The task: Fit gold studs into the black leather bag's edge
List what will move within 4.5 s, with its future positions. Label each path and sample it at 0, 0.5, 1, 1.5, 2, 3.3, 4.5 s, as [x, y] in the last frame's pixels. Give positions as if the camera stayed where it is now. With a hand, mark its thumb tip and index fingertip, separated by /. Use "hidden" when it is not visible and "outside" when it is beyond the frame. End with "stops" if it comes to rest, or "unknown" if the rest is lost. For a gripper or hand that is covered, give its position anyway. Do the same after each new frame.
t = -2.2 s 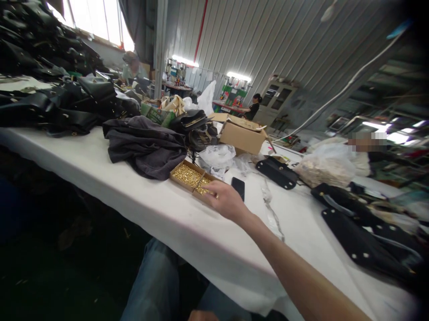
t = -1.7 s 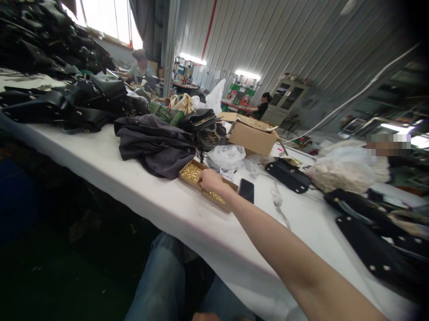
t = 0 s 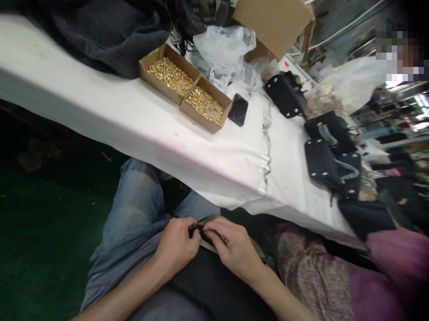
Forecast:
black leather bag: [213, 279] [213, 281] [216, 283] [211, 283] [208, 286] [206, 284] [204, 287]
left hand: [196, 231]/[198, 239] [194, 233]/[195, 241] [192, 234]/[190, 243] [191, 236]/[186, 244] [191, 240]/[193, 246] [193, 240]/[199, 242] [192, 239]/[187, 251]
right hand: [209, 231]/[203, 236] [205, 233]/[200, 235] [203, 232]/[200, 239] [201, 236]/[199, 239] [200, 238]/[198, 241] [201, 243]/[197, 245] [201, 238]/[203, 245]

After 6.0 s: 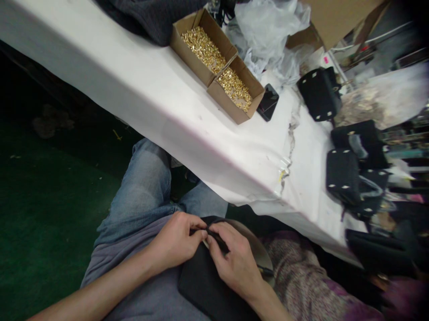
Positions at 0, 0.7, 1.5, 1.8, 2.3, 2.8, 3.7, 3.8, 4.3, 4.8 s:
black leather bag: [214, 279] [216, 279] [216, 282] [219, 282] [222, 281] [226, 281] [238, 276] [239, 271] [236, 272] [232, 269]
left hand: [207, 233]/[213, 240] [209, 234]/[218, 234] [208, 233]/[210, 232] [211, 237]/[211, 231] [210, 226]/[212, 227] [214, 221]/[212, 219] [221, 248]/[219, 224] [220, 248]/[220, 220] [221, 245]/[218, 221] [223, 244]/[220, 223]
right hand: [212, 236]/[207, 233] [211, 235]/[208, 234] [214, 237]/[208, 236] [215, 240]/[211, 232] [215, 236]/[211, 234] [221, 232]/[217, 231] [236, 243]/[238, 241] [241, 247]/[241, 245] [252, 253]/[253, 254] [258, 256]/[253, 258]

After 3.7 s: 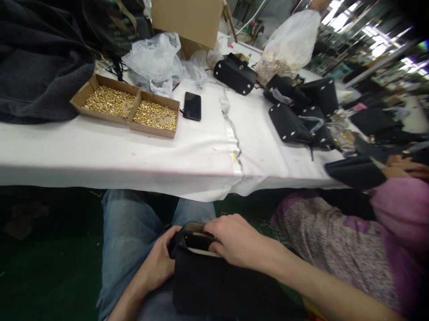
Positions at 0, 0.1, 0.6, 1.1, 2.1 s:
black leather bag: [220, 276] [221, 271] [219, 273] [216, 271] [219, 235]
left hand: [195, 259]/[191, 235] [195, 260]/[191, 231] [195, 256]/[191, 233] [196, 254]/[192, 233] [207, 244]/[201, 218]
right hand: [212, 244]/[214, 241] [218, 245]/[218, 243] [230, 244]/[231, 246] [239, 244]/[237, 248] [242, 236]/[238, 220]

